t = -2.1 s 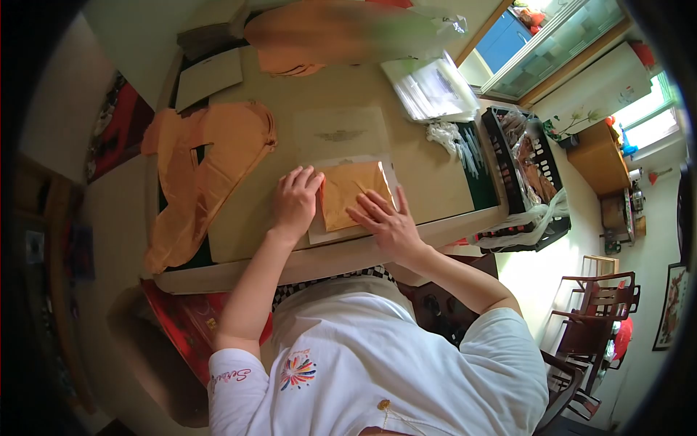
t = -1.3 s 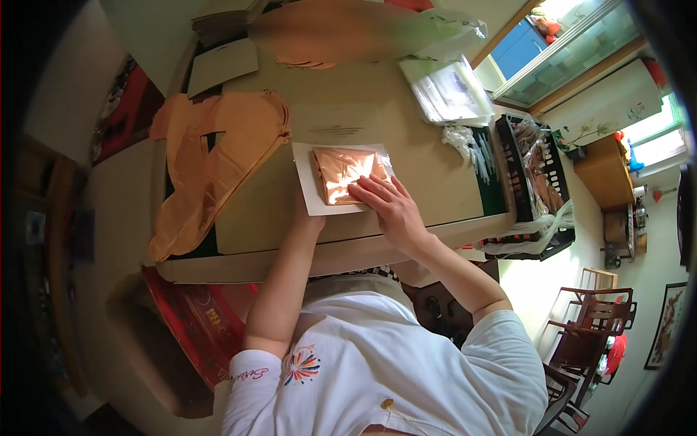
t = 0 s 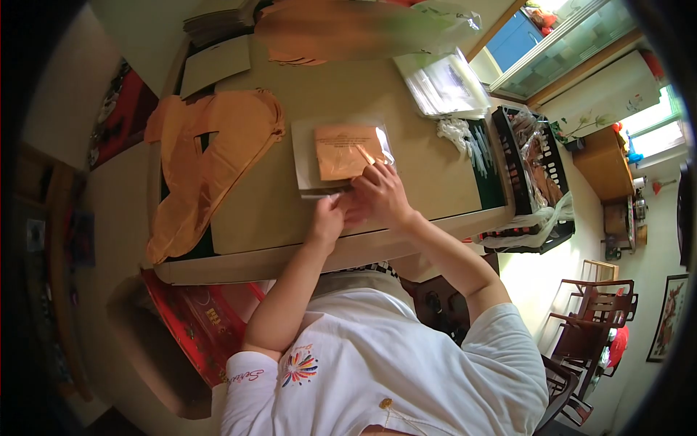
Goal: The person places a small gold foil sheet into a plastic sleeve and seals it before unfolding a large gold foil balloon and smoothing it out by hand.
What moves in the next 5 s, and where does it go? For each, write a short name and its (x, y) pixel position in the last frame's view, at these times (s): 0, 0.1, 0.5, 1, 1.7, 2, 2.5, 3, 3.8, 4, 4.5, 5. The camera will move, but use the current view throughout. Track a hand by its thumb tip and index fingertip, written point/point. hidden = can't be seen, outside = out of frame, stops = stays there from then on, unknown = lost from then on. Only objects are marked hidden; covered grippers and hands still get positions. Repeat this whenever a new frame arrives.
thin white plastic straw: hidden hidden hidden hidden hidden hidden hidden hidden (487, 172) (492, 171) (334, 214) hidden
left hand: (354, 194)/(361, 202) (356, 228)/(357, 242) (411, 353)/(426, 337) (388, 326)/(407, 310) (389, 327)/(411, 304) (394, 326)/(417, 305) (388, 323)/(412, 304) (392, 318)/(414, 295) (317, 218)/(322, 197) (317, 212)/(319, 189) (310, 204)/(310, 194) (319, 210)/(312, 188)
right hand: (358, 194)/(357, 184) (354, 207)/(354, 198) (315, 283)/(317, 295) (337, 271)/(330, 277) (338, 271)/(336, 275) (333, 271)/(331, 275) (344, 262)/(341, 268) (337, 253)/(332, 262) (486, 168)/(489, 168) (490, 168)/(490, 168) (351, 231)/(351, 225) (355, 201)/(353, 194)

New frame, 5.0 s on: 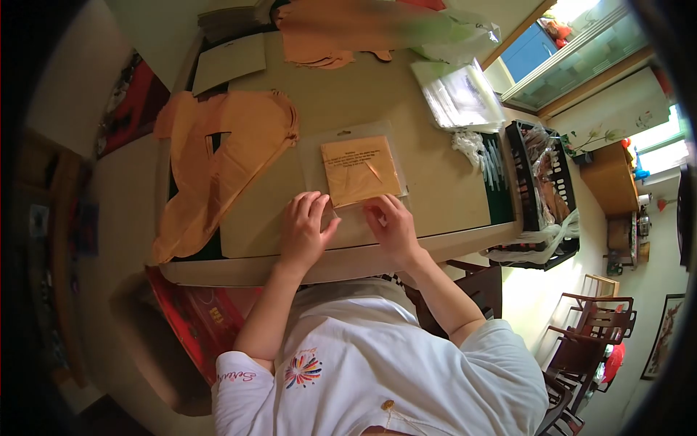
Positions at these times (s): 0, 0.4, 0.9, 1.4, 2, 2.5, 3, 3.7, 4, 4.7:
small folded gold foil on backing card: (359, 170) (365, 168) (362, 164) (361, 165) (359, 166) (359, 164) (356, 154) (366, 153) (356, 151) (360, 151)
clear plastic sleeve with printed text: (355, 171) (359, 169) (357, 165) (356, 166) (352, 168) (353, 167) (350, 158) (360, 156) (350, 154) (354, 154)
left hand: (331, 219)/(327, 197) (329, 211)/(327, 187) (331, 210)/(328, 180) (331, 207)/(333, 187) (398, 207)/(396, 203) (398, 208)/(398, 207) (392, 208)/(392, 205) (376, 203)/(372, 198) (388, 211)/(385, 206) (398, 207)/(395, 205)
right hand: (368, 213)/(367, 206) (386, 214)/(383, 201) (405, 186)/(406, 174) (405, 194)/(408, 189) (404, 193)/(406, 198) stops

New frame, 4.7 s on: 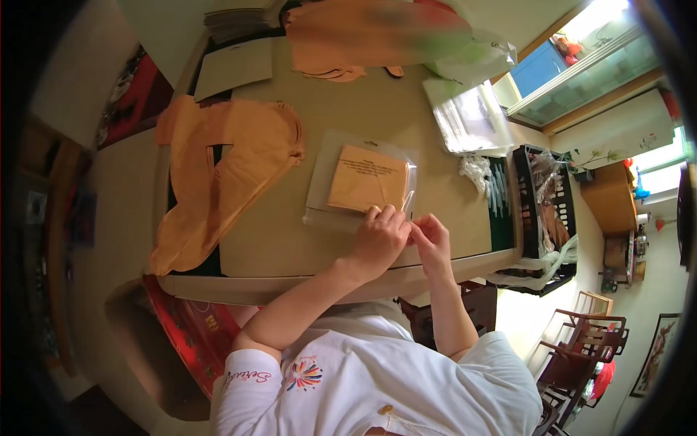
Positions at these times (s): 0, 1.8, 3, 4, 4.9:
small folded gold foil on backing card: (368, 180) (376, 184) (376, 207) (377, 204) (377, 201)
clear plastic sleeve with printed text: (362, 181) (370, 185) (368, 202) (371, 199) (371, 194)
left hand: (402, 236)/(400, 234) (144, 208)/(138, 202) (330, 259)/(332, 232) (329, 233)/(327, 230) (330, 273)/(321, 279)
right hand: (411, 221)/(411, 226) (419, 221)/(421, 222) (416, 237)/(419, 235) (418, 226)/(419, 221) (325, 254)/(319, 246)

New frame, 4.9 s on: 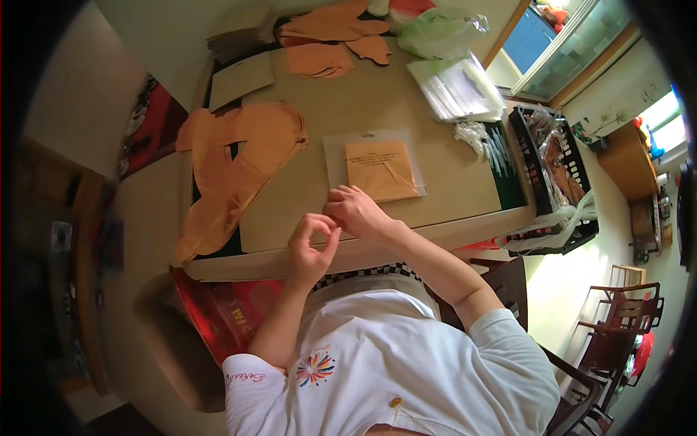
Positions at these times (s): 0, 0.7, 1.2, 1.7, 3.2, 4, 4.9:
small folded gold foil on backing card: (380, 170) (380, 170) (380, 170) (380, 170) (181, 348) hidden hidden
clear plastic sleeve with printed text: (375, 167) (375, 167) (375, 167) (375, 167) (179, 349) hidden hidden
left hand: (335, 230)/(326, 234) (142, 177)/(147, 173) (181, 157)/(181, 158) (326, 168)/(309, 156) (170, 354)/(174, 355) (246, 197)/(245, 189) (271, 171)/(269, 166)
right hand: (332, 218)/(325, 211) (330, 188)/(324, 174) (426, 160)/(428, 151) (412, 155)/(417, 148) (380, 183)/(375, 182) (285, 125)/(286, 122) (278, 105)/(285, 105)

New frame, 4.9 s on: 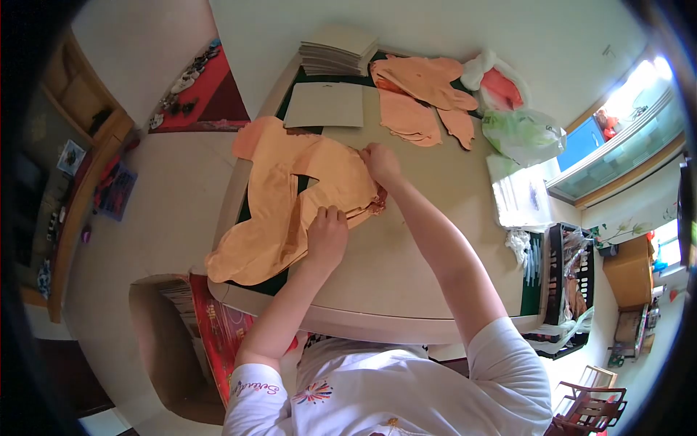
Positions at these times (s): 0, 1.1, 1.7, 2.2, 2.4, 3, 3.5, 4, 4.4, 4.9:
large gold number 4 foil balloon: (302, 196) (299, 200) (296, 197) (297, 195) (240, 183) (158, 188) (374, 235) (377, 232) (412, 228) (419, 230)
left hand: (339, 225)/(338, 218) (339, 204)/(332, 205) (339, 198)/(332, 204) (316, 187)/(312, 190) (220, 188)/(221, 188) (140, 189)/(135, 184) (421, 279)/(426, 273) (412, 295)/(421, 287) (402, 278)/(409, 272) (418, 271)/(428, 246)
right hand: (361, 153)/(366, 155) (358, 209)/(355, 198) (355, 208)/(349, 199) (351, 196)/(345, 187) (349, 197)/(342, 183) (351, 194)/(346, 182) (449, 186)/(445, 184) (425, 202)/(429, 174) (478, 227)/(479, 209) (474, 156)/(476, 156)

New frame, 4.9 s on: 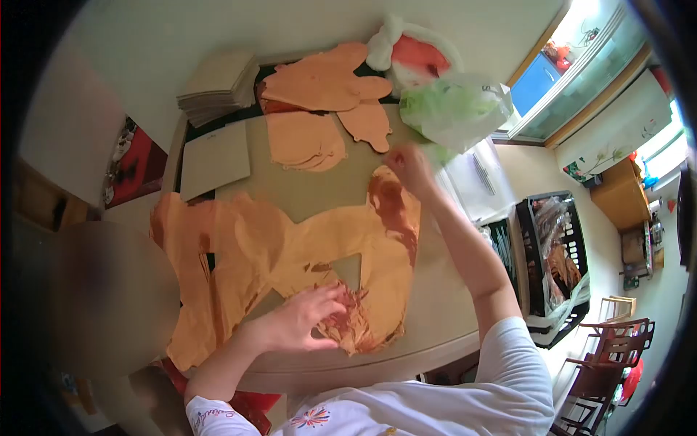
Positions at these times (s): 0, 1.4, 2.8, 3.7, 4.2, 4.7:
large gold bottle-shaped foil balloon: (323, 81) (339, 79) (350, 85) (360, 115) (362, 259) (352, 275)
left hand: (333, 336)/(339, 305) (352, 153)/(350, 132) (358, 116)/(353, 94) (349, 110)/(359, 120) (330, 287)/(323, 273) (322, 343)/(315, 317)
right hand: (386, 164)/(390, 161) (364, 109)/(367, 108) (379, 78)/(383, 81) (389, 164)/(391, 152) (369, 293)/(367, 266) (367, 287)/(366, 261)

